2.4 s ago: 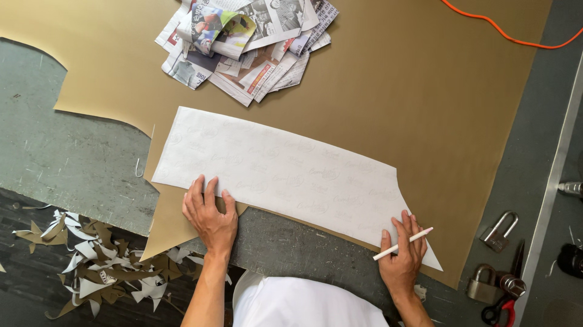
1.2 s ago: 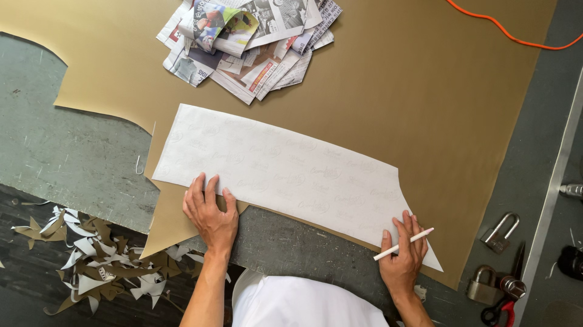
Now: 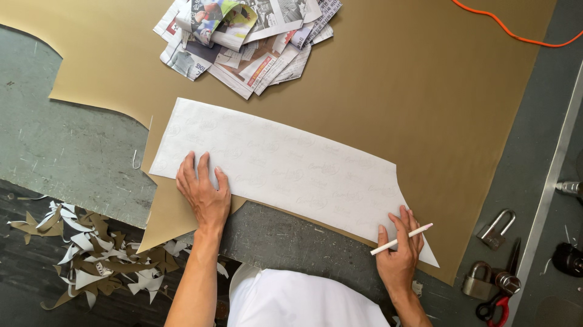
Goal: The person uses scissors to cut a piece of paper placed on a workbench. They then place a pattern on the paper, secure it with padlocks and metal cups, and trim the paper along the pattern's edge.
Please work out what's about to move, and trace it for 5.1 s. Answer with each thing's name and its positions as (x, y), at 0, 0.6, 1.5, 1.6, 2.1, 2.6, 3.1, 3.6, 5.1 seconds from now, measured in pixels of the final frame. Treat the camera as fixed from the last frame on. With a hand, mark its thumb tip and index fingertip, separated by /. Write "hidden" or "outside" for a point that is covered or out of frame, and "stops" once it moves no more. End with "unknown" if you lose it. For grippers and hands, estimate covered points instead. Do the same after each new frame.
white marking pencil: (402, 239) (388, 237) (386, 237) (386, 235) (386, 238) (384, 235) (427, 260) (495, 309) (332, 196)
long-shackle silver padlock: (496, 230) (496, 230) (496, 230) (496, 230) (496, 230) (496, 230) (496, 230) (496, 230) (176, 144)
wide padlock with short dark shackle: (477, 282) (477, 282) (477, 282) (477, 282) (477, 282) (477, 282) (477, 282) (477, 282) (310, 185)
left hand: (219, 171)/(205, 155) (219, 171)/(206, 155) (220, 172)/(206, 156) (220, 172)/(205, 157) (215, 169)/(196, 152) (217, 166)/(196, 149) (219, 159)/(200, 141) (269, 181)/(268, 163) (190, 157)/(180, 140)
right hand: (380, 230)/(390, 216) (366, 229)/(374, 216) (366, 230)/(371, 216) (366, 230)/(371, 216) (364, 230)/(369, 218) (367, 227)/(373, 214) (406, 249)/(416, 237) (472, 289)/(483, 281) (308, 206)/(319, 178)

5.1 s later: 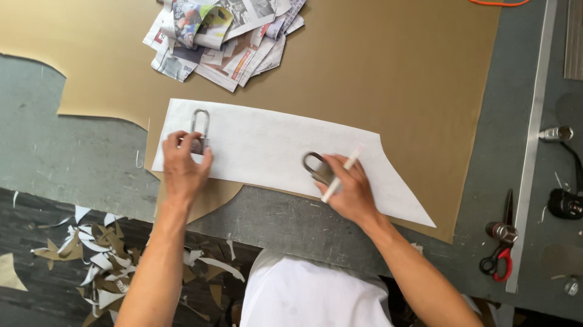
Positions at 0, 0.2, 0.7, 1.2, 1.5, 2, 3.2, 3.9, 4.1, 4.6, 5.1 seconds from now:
white marking pencil: (342, 174) (317, 155) (528, 179) (524, 224) (454, 197) (477, 174) (446, 150) (431, 186) (446, 204) (457, 214) (462, 209)
long-shackle silver padlock: (199, 134) (198, 119) (189, 113) stops
wide padlock with short dark shackle: (321, 169) (299, 151) (290, 145) (294, 146) (296, 145) (296, 146) (301, 149) (293, 145) stops
chrome socket cup: (502, 233) (502, 233) (502, 220) (502, 208) (435, 181) (409, 181) (409, 181) (400, 185) (402, 192) stops
chrome socket cup: (556, 134) (556, 134) (556, 134) (556, 134) (556, 134) (556, 134) (413, 143) (345, 158) stops
pile of newspaper pieces: (223, 29) (223, 29) (223, 29) (223, 29) (223, 29) (223, 29) (223, 29) (223, 29) (223, 29) outside outside
left hand: (211, 150)/(201, 135) (198, 138)/(194, 122) (219, 145)/(203, 128) (292, 156)/(283, 132) (299, 156)/(289, 130) (300, 160)/(288, 133) (306, 166)/(290, 132) (294, 150)/(275, 116) (270, 99)/(250, 59) (249, 40)/outside (243, 26)/outside
right hand: (320, 187)/(328, 158) (300, 167)/(304, 141) (499, 158)/(515, 151) (485, 211)/(502, 202) (425, 193)/(436, 176) (443, 173)/(456, 152) (412, 154)/(419, 132) (392, 177)/(404, 155) (412, 190)/(424, 172) (429, 187)/(442, 176) (431, 183)/(443, 173)

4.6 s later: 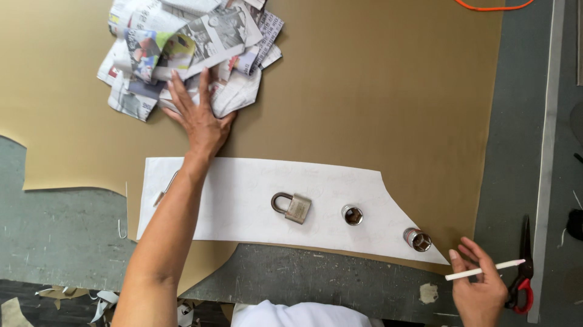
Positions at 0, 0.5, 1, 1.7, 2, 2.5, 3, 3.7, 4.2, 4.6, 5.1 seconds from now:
white marking pencil: (485, 270) (485, 259) (491, 254) (522, 227) (523, 221) (518, 215) stops
long-shackle silver padlock: (166, 189) (166, 189) (166, 189) (166, 189) (166, 189) (166, 189) (181, 240) stops
red and black scissors: (524, 271) (524, 271) (524, 271) (524, 271) (524, 271) (524, 271) (544, 297) (546, 307) (547, 306) stops
pile of newspaper pieces: (189, 50) (186, 41) (189, 43) (188, 70) stops
left hand: (235, 112)/(203, 69) (226, 95)/(195, 51) (224, 101)/(200, 56) (222, 104)/(193, 58) (256, 182)/(236, 146) (291, 244)/(279, 215) (205, 237)/(184, 224) (196, 237)/(178, 223) (189, 239)/(178, 224) (187, 242)/(173, 226) (193, 238)/(172, 228)
right hand: (452, 253)/(465, 239) (453, 246)/(465, 233) (456, 241)/(468, 228) (513, 242)/(505, 235) (525, 242)/(517, 236) (523, 263)/(524, 249) (513, 305)/(541, 303) (518, 315)/(543, 314) stops

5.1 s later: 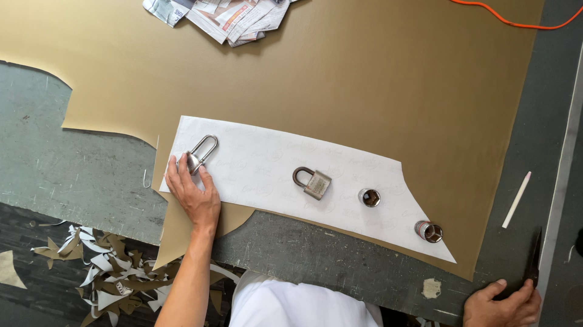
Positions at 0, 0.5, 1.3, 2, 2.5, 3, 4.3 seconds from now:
red and black scissors: (531, 273) (528, 276) (530, 268) (529, 270) (529, 271) (522, 282) outside
left hand: (203, 169)/(185, 155) (196, 171)/(174, 157) (203, 171)/(187, 156) (203, 171)/(189, 155) (205, 170)/(192, 155) (337, 226)/(348, 206) (424, 242)/(422, 216)
right hand: (500, 290)/(525, 289) (501, 293)/(529, 290) (502, 284)/(526, 284) (499, 284)/(525, 285) (499, 287)/(525, 287) (505, 312)/(525, 301) outside

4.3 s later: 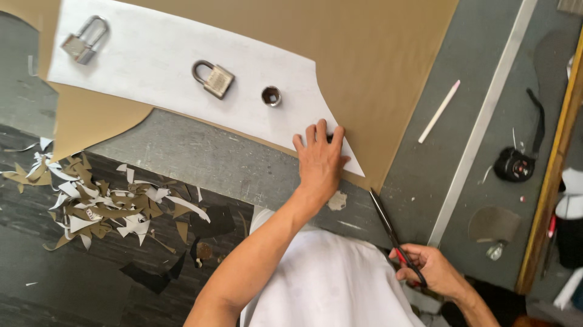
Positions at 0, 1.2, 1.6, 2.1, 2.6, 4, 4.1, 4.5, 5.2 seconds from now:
chrome socket cup: (271, 96) (271, 96) (271, 96) (271, 96) (271, 96) (271, 96) (271, 96) (271, 96) (284, 119)
red and black scissors: (396, 243) (396, 229) (394, 229) (393, 233) (410, 234) hidden hidden (316, 188) (316, 188)
left hand: (345, 159)/(341, 130) (355, 171)/(342, 144) (353, 169)/(340, 141) (354, 173)/(337, 137) (356, 171)/(340, 134) (76, 101)/(59, 89) (75, 98)/(63, 87) (71, 59)/(65, 55) (84, 72)/(70, 67)
right hand: (395, 277)/(392, 261) (394, 256)/(395, 239) (394, 259)/(391, 241) (388, 262)/(386, 243) (413, 268)/(407, 246) unknown

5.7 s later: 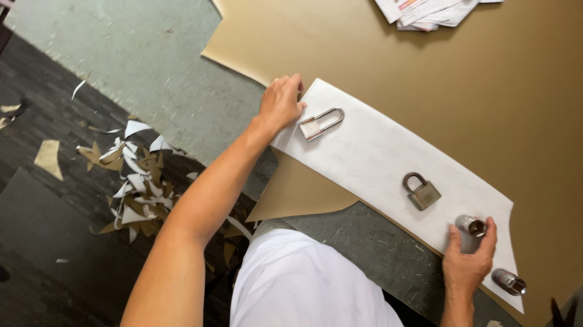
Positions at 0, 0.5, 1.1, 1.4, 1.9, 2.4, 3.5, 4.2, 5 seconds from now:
long-shackle silver padlock: (320, 124) (321, 126) (330, 117) stops
wide padlock with short dark shackle: (421, 192) (421, 192) (434, 188) (416, 171) (406, 163) stops
chrome socket cup: (509, 282) (509, 282) (509, 282) (509, 282) (509, 282) (509, 282) (498, 249) (502, 254) (579, 181)
chrome socket cup: (471, 225) (463, 229) (483, 223) (483, 223) (464, 220) (437, 207) (447, 199) stops
red and black scissors: (563, 316) (563, 316) (563, 316) outside outside outside outside outside outside
left hand: (307, 105)/(299, 90) (325, 136)/(329, 110) (426, 204)/(447, 181) (407, 185)/(417, 161) (465, 236)/(478, 207) (454, 218)/(452, 193) (506, 264)/(510, 239) (498, 273)/(491, 232) (495, 258)/(494, 228)
right hand: (453, 227)/(491, 219) (449, 232)/(474, 224) (490, 266)/(531, 258) outside outside outside outside outside (577, 188)/outside

